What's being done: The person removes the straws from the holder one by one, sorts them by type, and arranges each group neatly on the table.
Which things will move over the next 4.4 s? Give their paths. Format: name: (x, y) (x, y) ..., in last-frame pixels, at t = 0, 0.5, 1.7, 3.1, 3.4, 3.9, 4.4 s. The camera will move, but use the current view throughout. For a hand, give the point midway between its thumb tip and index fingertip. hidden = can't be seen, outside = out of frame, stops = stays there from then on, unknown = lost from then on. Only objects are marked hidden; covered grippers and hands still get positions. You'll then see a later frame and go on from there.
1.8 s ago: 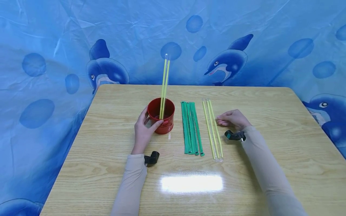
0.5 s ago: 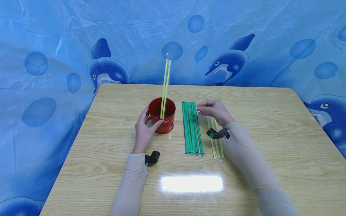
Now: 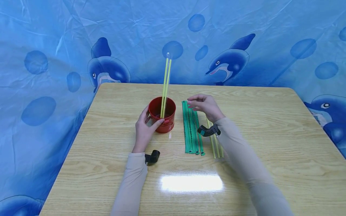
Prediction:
yellow wrapped straw: (167, 90) (167, 90) (166, 90) (170, 88) (172, 86) (177, 83) (183, 80)
right hand: (191, 101) (176, 95) (167, 92) (172, 88) (174, 85) (180, 82) (186, 78)

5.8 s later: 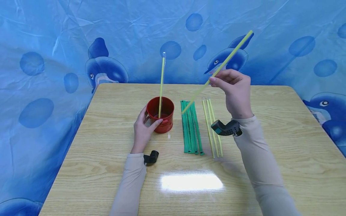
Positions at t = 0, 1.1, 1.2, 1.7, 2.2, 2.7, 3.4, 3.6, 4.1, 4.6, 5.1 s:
yellow wrapped straw: (215, 74) (236, 94) (238, 95) (238, 106) (233, 113) (229, 119) (224, 121) (223, 122) (223, 124) (220, 126) (220, 126)
right hand: (215, 78) (237, 98) (238, 99) (240, 106) (235, 112) (233, 114) (227, 115) (226, 117) (224, 119) stops

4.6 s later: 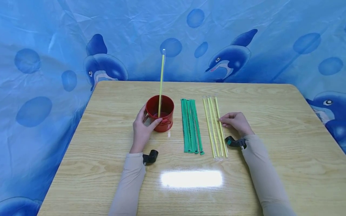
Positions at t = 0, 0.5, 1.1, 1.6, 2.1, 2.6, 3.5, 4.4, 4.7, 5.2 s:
yellow wrapped straw: (221, 125) (222, 125) (221, 125) (221, 124) (221, 124) (212, 123) stops
right hand: (223, 120) (223, 120) (223, 120) (223, 121) (224, 120) (225, 117) (213, 111) (194, 100) (184, 95) (172, 91)

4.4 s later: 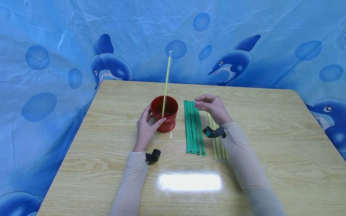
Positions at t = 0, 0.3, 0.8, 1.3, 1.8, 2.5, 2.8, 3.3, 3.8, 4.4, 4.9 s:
yellow wrapped straw: (167, 88) (167, 88) (167, 88) (167, 88) (165, 88) (167, 87) (170, 85) (174, 83) (184, 81) (200, 81) (221, 78)
right hand: (198, 101) (188, 97) (176, 92) (172, 90) (167, 89) (169, 89) (171, 88) (175, 84) (186, 81) (205, 77) (226, 76)

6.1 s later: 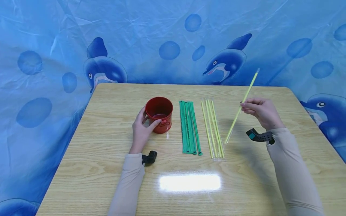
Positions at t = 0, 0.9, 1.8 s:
yellow wrapped straw: (242, 106) (231, 119) (222, 127)
right hand: (245, 104) (234, 114) (223, 119)

